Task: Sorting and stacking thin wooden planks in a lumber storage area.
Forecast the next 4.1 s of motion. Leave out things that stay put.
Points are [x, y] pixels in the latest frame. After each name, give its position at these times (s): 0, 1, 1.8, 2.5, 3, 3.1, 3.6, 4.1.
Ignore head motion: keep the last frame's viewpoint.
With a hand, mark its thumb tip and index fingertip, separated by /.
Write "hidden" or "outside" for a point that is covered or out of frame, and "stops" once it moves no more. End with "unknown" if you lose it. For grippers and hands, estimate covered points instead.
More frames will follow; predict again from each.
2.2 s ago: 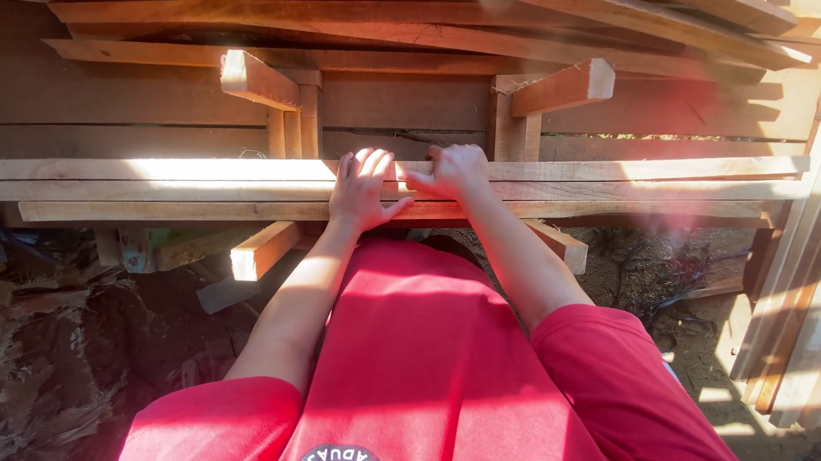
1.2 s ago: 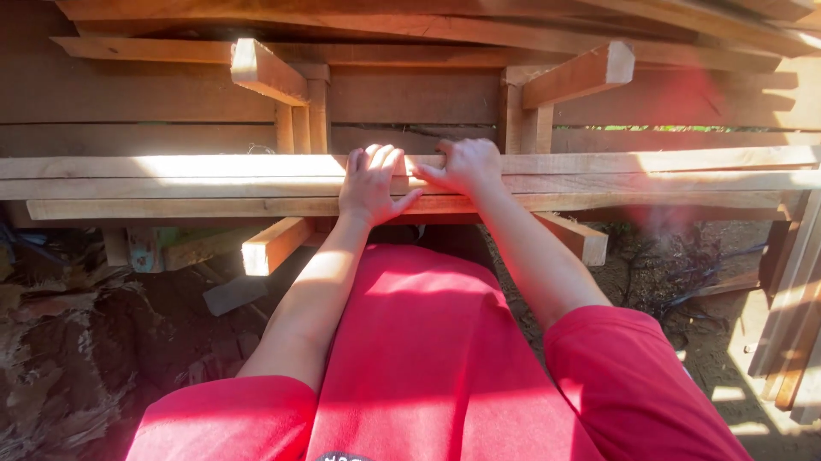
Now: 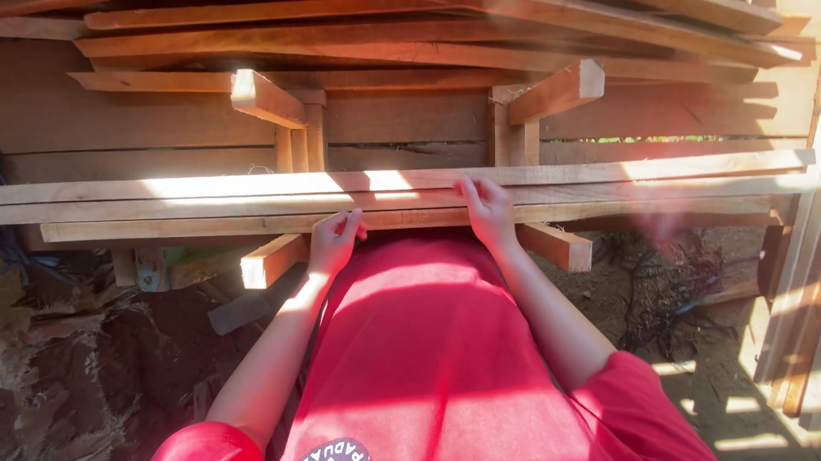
long thin pale wooden plank: [408, 181] [414, 133] [413, 119] [430, 115] stops
long thin pale wooden plank: [408, 200] [413, 152] [411, 140] [426, 136] stops
shorter yellowish wooden plank: [404, 219] [409, 177] [406, 162] [394, 166] stops
left hand: [360, 214]/[365, 234] [356, 163]/[349, 182] [373, 172]/[366, 180] [385, 151]/[360, 116] [524, 151]/[504, 99] [531, 151]/[508, 99] [535, 154]/[513, 103] [541, 147]/[508, 98]
right hand: [461, 184]/[454, 187] [486, 134]/[480, 157] [454, 145]/[453, 164] [398, 178]/[413, 140] [625, 145]/[644, 105] [629, 148]/[644, 111] [629, 148]/[644, 112] [639, 153]/[659, 118]

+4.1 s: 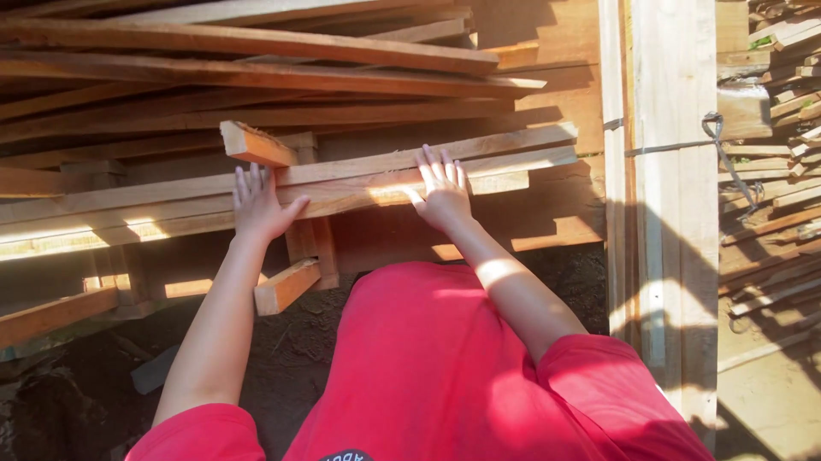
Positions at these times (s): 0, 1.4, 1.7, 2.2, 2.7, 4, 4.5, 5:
long thin pale wooden plank: [224, 186] [312, 172] [315, 169] [325, 171] [328, 174] [337, 168] stops
long thin pale wooden plank: [224, 205] [332, 186] [339, 180] [360, 169] stops
left hand: [311, 202]/[271, 163] [403, 156]/[382, 144] [406, 155]/[386, 143] [413, 157]/[392, 142] [431, 137]/[412, 146] [430, 137]/[421, 133] stops
right hand: [413, 193]/[423, 158] [593, 103]/[551, 116] [591, 107]/[553, 120] [585, 96]/[586, 141] [562, 102]/[557, 118] [518, 122]/[535, 131] [518, 128]/[537, 129] [508, 127]/[519, 120]

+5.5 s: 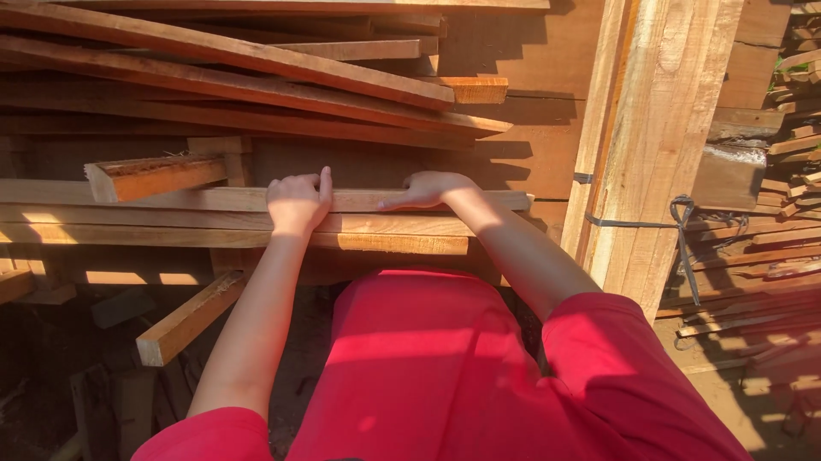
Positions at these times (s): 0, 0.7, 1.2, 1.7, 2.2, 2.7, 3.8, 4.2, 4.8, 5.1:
long thin pale wooden plank: [250, 199] [261, 195] [266, 196] [276, 194] [282, 195] [292, 192] [293, 201] [296, 196] [285, 198] [278, 195]
left hand: [325, 173]/[318, 189] [382, 251]/[367, 189] [384, 248]/[370, 192] [385, 246]/[368, 189] [385, 244]/[370, 190] [388, 242]/[372, 189] [380, 236]/[362, 192] [382, 233]/[364, 189] [384, 228]/[364, 188] [384, 226]/[362, 185]
right hand: [386, 206]/[411, 198] [381, 191]/[411, 197] [415, 181]/[422, 183] [444, 178]/[450, 178] [460, 181]/[477, 183] [548, 171]/[561, 160] [557, 176]/[576, 166] [533, 171]/[535, 181] [506, 202]/[512, 188] [491, 190]/[498, 183]

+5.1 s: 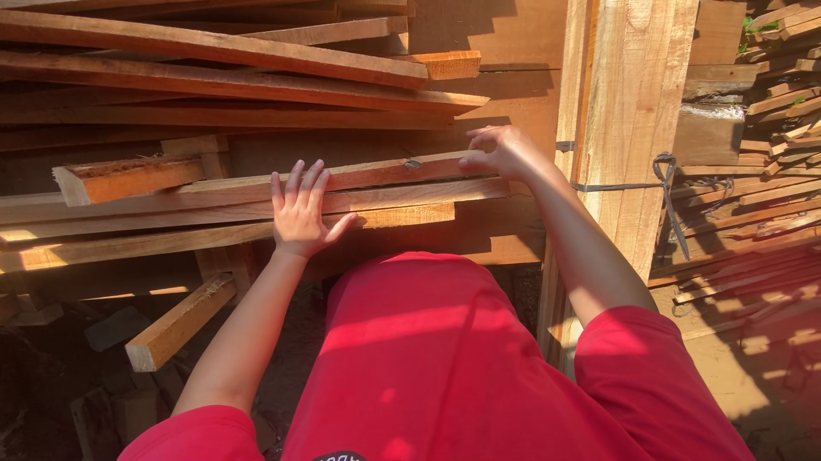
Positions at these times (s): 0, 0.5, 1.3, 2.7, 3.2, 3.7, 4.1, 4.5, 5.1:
thin tan wooden plank: hidden [479, 165] [465, 170] [454, 172] [451, 172] [445, 175] stops
left hand: [358, 212]/[330, 172] [357, 213]/[332, 173] [355, 213]/[329, 175] [356, 211]/[329, 171] [354, 212]/[328, 173] [353, 211]/[329, 171] [355, 212]/[331, 172] [349, 192]/[328, 158] [386, 181]/[367, 171]
right hand: [463, 165]/[471, 157] [497, 157]/[498, 172] [475, 172]/[494, 170] [480, 155]/[473, 159] [479, 159]/[476, 165] [473, 161]/[470, 162] [460, 183]/[456, 169] [465, 171]/[478, 166] [460, 172]/[469, 161]

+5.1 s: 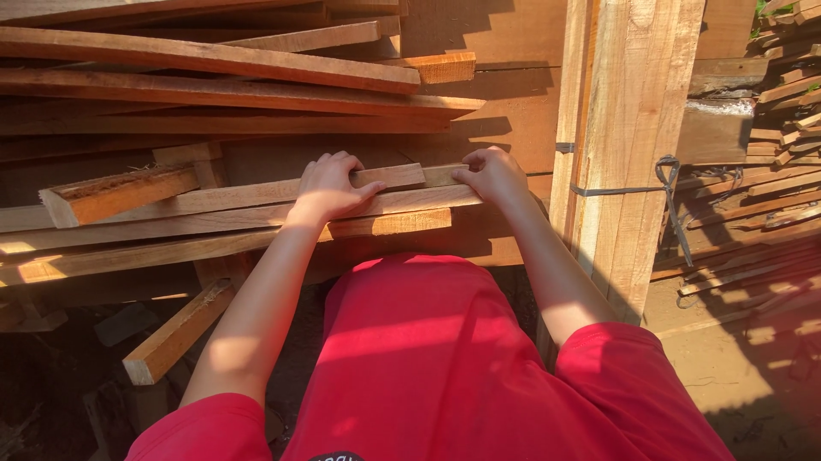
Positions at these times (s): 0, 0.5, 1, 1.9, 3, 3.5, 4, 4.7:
long thin pale wooden plank: [224, 197] [243, 188] [244, 182] [248, 182] [234, 186] [241, 182] [254, 176] [214, 196]
long thin pale wooden plank: [250, 218] [250, 218] [250, 218] [250, 218] [250, 218] [250, 218] [250, 218] [221, 222]
thin tan wooden plank: [440, 175] [455, 169] [454, 166] hidden [460, 163] hidden hidden hidden
left hand: [379, 185]/[361, 174] [449, 174]/[438, 163] [446, 167]/[438, 164] [456, 167]/[451, 164] [411, 170]/[406, 154] [461, 152]/[459, 151] [465, 161]/[458, 147] [313, 197]/[283, 168]
right hand: [456, 175]/[466, 164] [465, 171]/[469, 159] [463, 165]/[463, 156] [488, 149]/[485, 148] [485, 150]/[482, 164] [483, 143]/[479, 158] [469, 146]/[475, 150] [487, 166]/[471, 165]

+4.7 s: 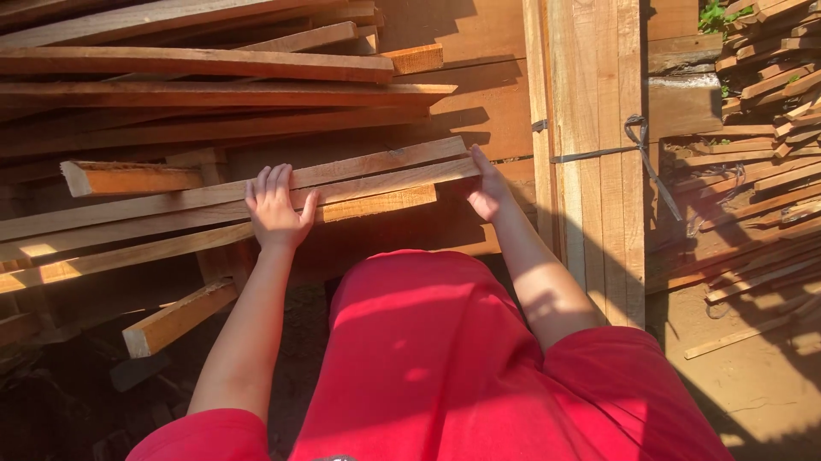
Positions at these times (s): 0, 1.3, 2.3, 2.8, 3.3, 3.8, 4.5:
long thin pale wooden plank: [237, 211] [220, 218] [231, 211] [232, 209] [236, 209] [231, 212] [229, 213]
right hand: [471, 146]/[459, 152] [430, 169]/[438, 173] [454, 165]/[454, 170] [458, 163]/[462, 170] [468, 114]/[466, 130] [456, 127]/[456, 134] [484, 145]/[469, 166]

